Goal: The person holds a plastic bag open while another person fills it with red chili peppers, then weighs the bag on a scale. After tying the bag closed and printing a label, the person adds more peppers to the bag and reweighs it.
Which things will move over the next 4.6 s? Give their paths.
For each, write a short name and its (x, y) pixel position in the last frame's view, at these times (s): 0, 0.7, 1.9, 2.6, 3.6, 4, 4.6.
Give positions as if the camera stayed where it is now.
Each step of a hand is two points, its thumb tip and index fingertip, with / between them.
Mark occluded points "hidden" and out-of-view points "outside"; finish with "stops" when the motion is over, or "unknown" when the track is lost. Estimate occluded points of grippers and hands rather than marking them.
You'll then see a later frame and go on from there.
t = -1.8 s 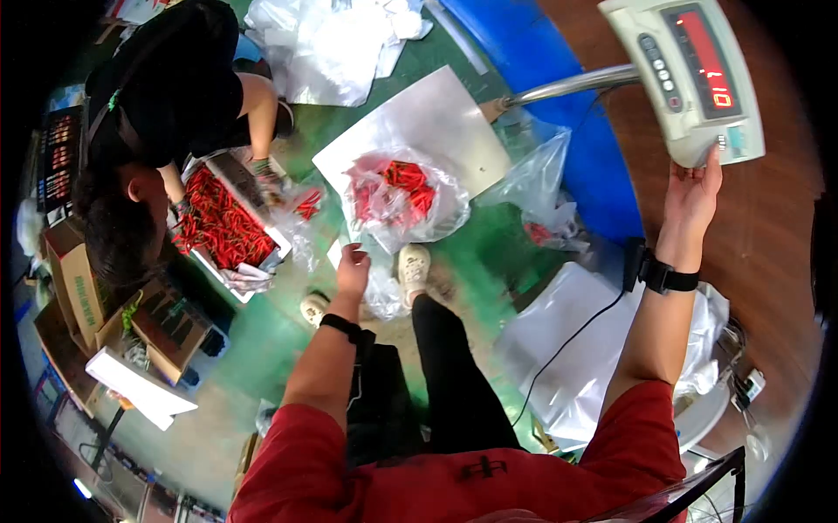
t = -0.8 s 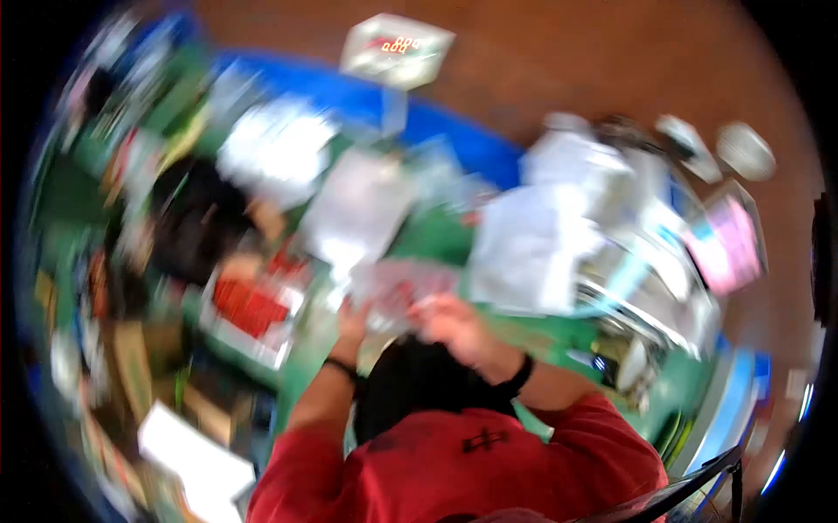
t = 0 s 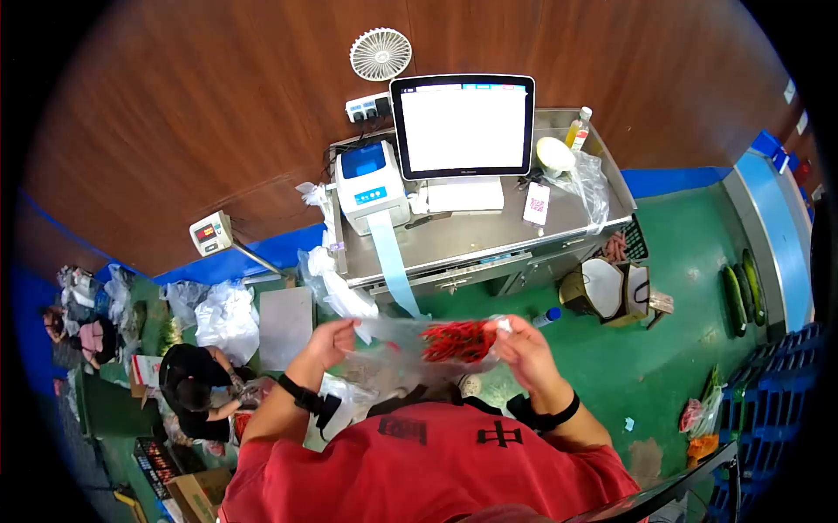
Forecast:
clear plastic bag of red chili peppers: (443, 344) (450, 193) (462, 213) (452, 224) (450, 237) (447, 235) (454, 234)
small white printed label: hidden hidden hidden hidden hidden (381, 222) (427, 228)
left hand: (351, 318)/(359, 321) (387, 175)/(403, 159) (456, 181)/(459, 166) (390, 220)/(392, 222) (366, 223)/(363, 225) (371, 217)/(372, 219) (425, 244)/(425, 230)
right hand: (502, 327)/(491, 323) (540, 182)/(527, 171) (461, 176)/(455, 167) (488, 204)/(482, 187) (489, 205)/(488, 211) (490, 204)/(489, 207) (486, 201)/(488, 203)

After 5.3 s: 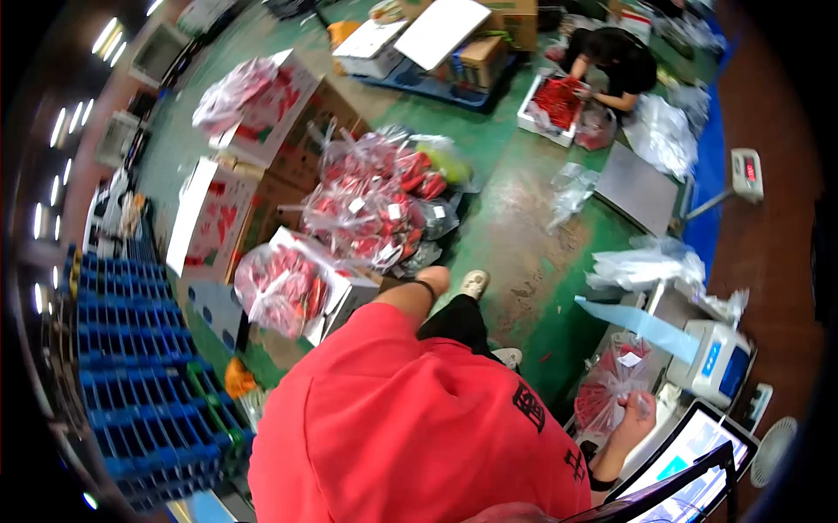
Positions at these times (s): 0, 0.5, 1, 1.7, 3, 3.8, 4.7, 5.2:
clear plastic bag of red chili peppers: (613, 386) (399, 219) (332, 137) hidden hidden hidden hidden hidden
clear plastic bag of red chili peppers: (594, 127) (594, 127) (594, 127) (594, 127) (596, 130) (593, 128) (638, 120) (638, 169)
small white printed label: (630, 360) (375, 194) hidden hidden hidden hidden hidden hidden
left hand: (445, 278)/(442, 277) (360, 306)/(364, 305) (384, 212)/(387, 204) outside (571, 126)/(573, 128) (583, 128)/(577, 119) (635, 109)/(636, 113) (626, 145)/(623, 149)
right hand: (635, 390)/(635, 391) (397, 243)/(396, 241) (422, 150)/(418, 146) (628, 37)/(629, 39) (591, 136)/(597, 132) (587, 129)/(588, 129) (637, 152)/(637, 151) (645, 183)/(648, 186)

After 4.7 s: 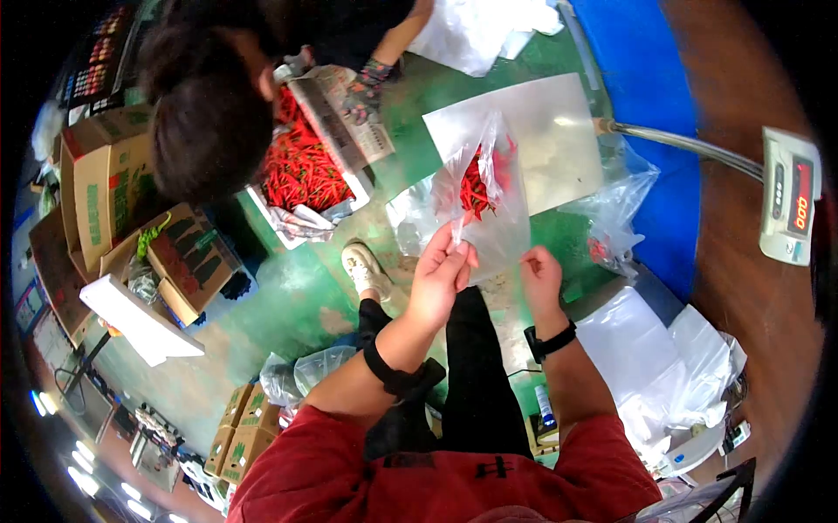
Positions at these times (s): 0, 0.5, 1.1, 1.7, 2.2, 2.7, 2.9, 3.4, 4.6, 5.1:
clear plastic bag of red chili peppers: (479, 190) (516, 180) (513, 174) (511, 177) (501, 182) (502, 190) (507, 188) (499, 187) stops
handful of red chili peppers: hidden hidden hidden hidden hidden (331, 182) (332, 179) (386, 188) hidden hidden
left hand: (465, 241)/(469, 213) (480, 210)/(473, 198) (488, 214)/(487, 210) (495, 182)/(499, 170) (424, 237)/(420, 226) (417, 252)/(417, 245) (417, 250)/(415, 243) (420, 263)/(420, 247) (473, 192)/(444, 185) (447, 210)/(426, 203)
right hand: (524, 257)/(525, 260) (567, 270)/(571, 260) (586, 220)/(588, 209) (558, 172)/(558, 170) (389, 213)/(384, 203) (332, 190)/(328, 181) (333, 184)/(333, 180) (382, 184)/(375, 178) (719, 227)/(723, 228) (790, 255)/(782, 246)

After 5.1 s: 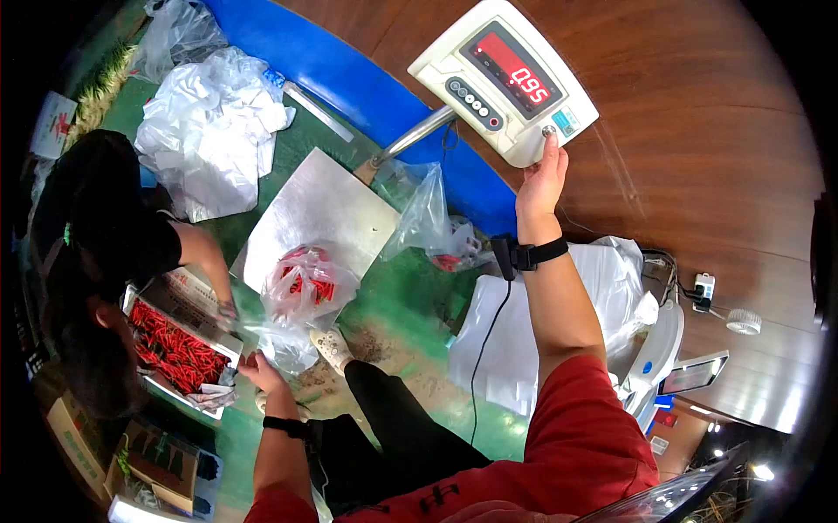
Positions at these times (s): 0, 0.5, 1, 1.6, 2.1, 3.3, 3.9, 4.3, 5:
clear plastic bag of red chili peppers: (306, 286) (306, 286) (306, 286) (306, 286) (306, 292) outside (578, 501) outside outside
left hand: (254, 347)/(243, 349) (278, 388)/(263, 386) (277, 431)/(274, 430) (271, 328)/(260, 325) (304, 330)/(304, 325) outside outside outside outside/(620, 519)
right hand: (556, 135)/(546, 133) (475, 201)/(477, 196) (482, 199)/(508, 191) (533, 150)/(522, 143) (321, 335)/(321, 321) outside (605, 520)/(605, 520) outside outside

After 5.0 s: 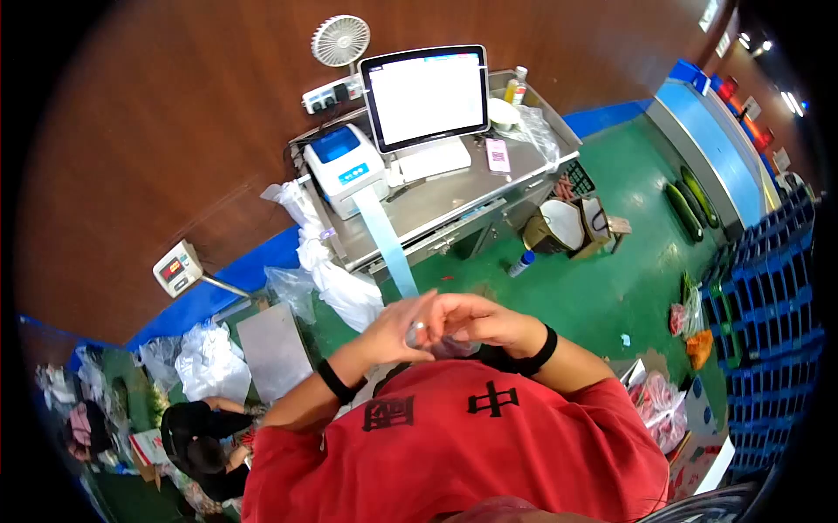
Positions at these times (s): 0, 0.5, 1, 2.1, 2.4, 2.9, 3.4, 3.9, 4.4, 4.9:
clear plastic bag of red chili peppers: (445, 343) (378, 335) (384, 387) (419, 439) (409, 452) (447, 462) outside outside hidden hidden
small white printed label: hidden hidden hidden (359, 200) (365, 194) (448, 459) hidden hidden hidden hidden
left hand: (428, 335)/(435, 292) (371, 339)/(362, 335) (371, 394)/(372, 398) (401, 464)/(404, 462) (405, 481)/(406, 476) (444, 483)/(441, 478) outside outside (329, 495)/(339, 507) outside
right hand: (458, 336)/(438, 331) (369, 281)/(356, 278) (364, 196)/(360, 202) (361, 191)/(361, 195) (356, 185)/(357, 191) (450, 451)/(445, 452) (387, 414)/(386, 409) (233, 458)/(235, 451) (337, 431)/(344, 419) (303, 443)/(304, 441)

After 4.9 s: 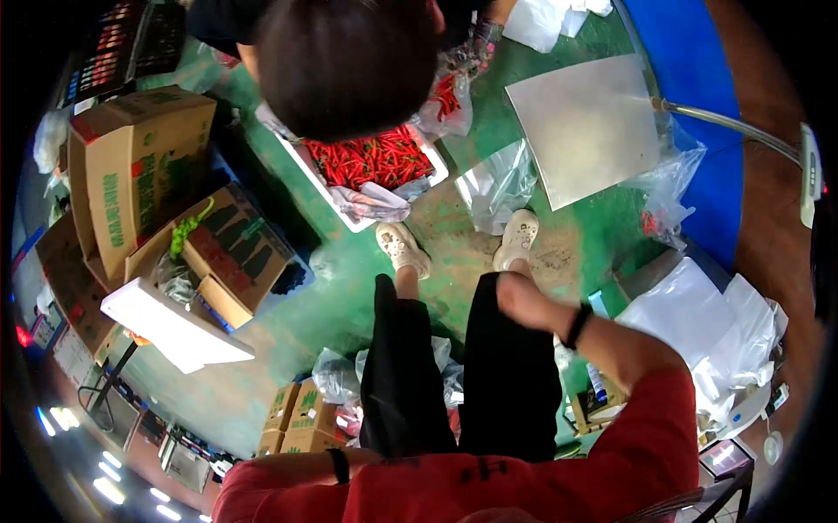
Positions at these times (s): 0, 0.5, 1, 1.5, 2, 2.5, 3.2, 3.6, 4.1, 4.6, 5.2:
clear plastic bag of red chili peppers: (445, 101) (445, 101) (458, 111) (474, 135) (474, 139) (471, 137) (471, 143) (460, 142) stops
left hand: (396, 491)/(395, 493) (478, 324)/(479, 325) (455, 127)/(454, 138) (451, 159)/(449, 160) (416, 156)/(425, 153) (413, 150)/(416, 153) (414, 165)/(427, 158) (387, 173)/(391, 159) (398, 170)/(402, 161) (402, 171)/(399, 164) (423, 175)/(410, 161)
right hand: (500, 295)/(506, 296) (452, 110)/(479, 83) (478, 136)/(477, 135) (515, 156)/(514, 149) (519, 146)/(510, 134) (533, 126)/(519, 117) (494, 142)/(494, 127) (500, 129)/(490, 120) (527, 135)/(519, 123) (523, 133)/(517, 111) (516, 142)/(515, 116)

